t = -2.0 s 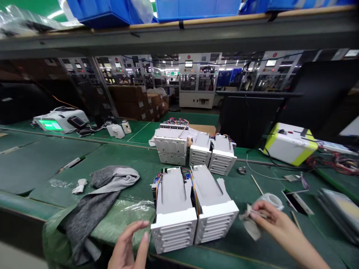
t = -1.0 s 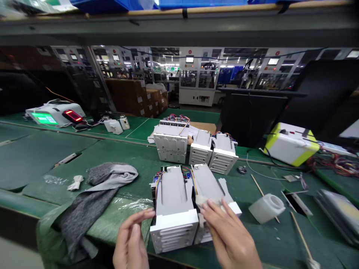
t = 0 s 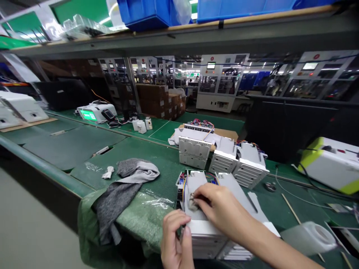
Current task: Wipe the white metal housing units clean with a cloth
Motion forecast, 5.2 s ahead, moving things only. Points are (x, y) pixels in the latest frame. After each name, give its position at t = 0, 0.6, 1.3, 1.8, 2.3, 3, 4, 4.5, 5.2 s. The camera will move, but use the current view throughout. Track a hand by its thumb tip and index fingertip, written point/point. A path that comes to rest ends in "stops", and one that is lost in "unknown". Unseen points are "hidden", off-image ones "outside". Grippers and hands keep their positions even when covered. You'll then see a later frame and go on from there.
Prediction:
small gray-beige wiping cloth: (194, 202) (184, 211) (184, 214) (187, 209) (186, 195) (188, 212) (214, 195) (217, 193) (218, 204)
left hand: (184, 225)/(189, 222) (178, 181)/(188, 184) (175, 172)/(182, 184) (176, 173)/(183, 185) (176, 174)/(182, 185) (176, 174)/(183, 186) (185, 228)/(196, 251) (187, 222)/(196, 247) (188, 222)/(199, 238)
right hand: (200, 200)/(194, 202) (191, 208)/(181, 211) (190, 208)/(183, 215) (191, 203)/(186, 211) (190, 192)/(190, 203) (188, 203)/(194, 216) (218, 195)/(211, 201) (222, 200)/(217, 209) (219, 208)/(217, 214)

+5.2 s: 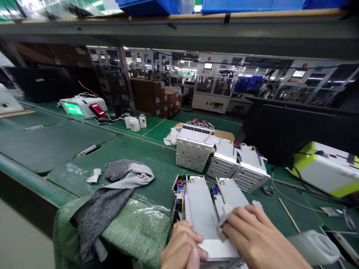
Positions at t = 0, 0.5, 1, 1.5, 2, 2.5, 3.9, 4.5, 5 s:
small gray-beige wiping cloth: (224, 218) (219, 212) (221, 207) (252, 217) (276, 242) (263, 228) (226, 185) (242, 241) (256, 193)
left hand: (194, 246)/(206, 265) (194, 248)/(206, 265) (194, 245)/(208, 266) (231, 216)/(225, 209) outside/(260, 237) (254, 201)/(257, 210) (208, 186)/(215, 195) (209, 183)/(220, 186) (201, 196)/(214, 202)
right hand: (227, 224)/(224, 230) (222, 221)/(218, 219) (234, 214)/(228, 219) (262, 199)/(253, 198) (279, 220)/(256, 217) (275, 240)/(251, 220) (232, 207)/(217, 194) (263, 259)/(243, 237) (261, 192)/(251, 198)

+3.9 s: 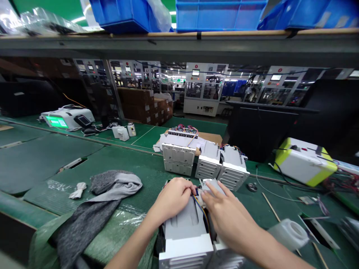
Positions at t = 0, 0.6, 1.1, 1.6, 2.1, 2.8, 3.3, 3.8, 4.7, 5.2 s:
small gray-beige wiping cloth: (206, 187) (218, 238) (233, 191) (186, 213) (189, 199) (194, 195) (192, 194) (197, 214) (195, 188) (193, 184)
left hand: (189, 189)/(196, 197) (189, 186)/(200, 188) (176, 200)/(188, 204) (176, 252)/(191, 235) (211, 231)/(198, 206) (211, 203)/(200, 197) (214, 219)/(199, 203) (218, 243)/(204, 221) (207, 202)/(206, 205) (200, 190)/(202, 195)
right hand: (211, 207)/(199, 197) (238, 253)/(217, 234) (236, 189)/(230, 197) (200, 251)/(188, 220) (245, 224)/(237, 220) (246, 226)/(238, 221) (246, 226)/(239, 221) stops

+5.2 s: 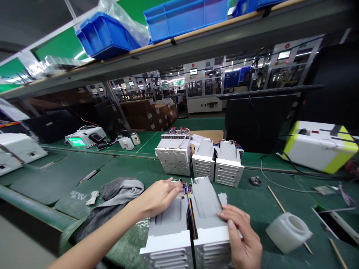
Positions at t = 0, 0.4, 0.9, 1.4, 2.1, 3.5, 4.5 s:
small gray-beige wiping cloth: (176, 185) (176, 188) (176, 188) (172, 196) (175, 189) (215, 222) (233, 224)
left hand: (181, 190)/(187, 194) (181, 194)/(186, 199) (180, 188)/(185, 187) (174, 208)/(181, 203) (176, 198)/(185, 197) (222, 232)/(219, 216) (229, 233)/(225, 219)
right hand: (229, 222)/(221, 217) (230, 222)/(221, 218) (229, 222)/(221, 217) (230, 224)/(221, 218) (230, 223)/(221, 218) (226, 228)/(220, 222) (245, 224)/(239, 214)

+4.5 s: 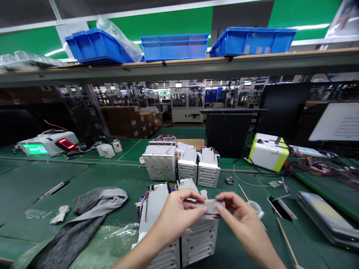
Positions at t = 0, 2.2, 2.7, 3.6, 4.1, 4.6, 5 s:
small gray-beige wiping cloth: (211, 206) (255, 199) (257, 202) (255, 204) (258, 200) (261, 191) (243, 171)
right hand: (219, 204)/(215, 200) (256, 195)/(249, 196) (262, 201)/(254, 201) (257, 204)/(254, 208) (261, 196)/(260, 197) (269, 186)/(268, 186) (249, 167)/(251, 165)

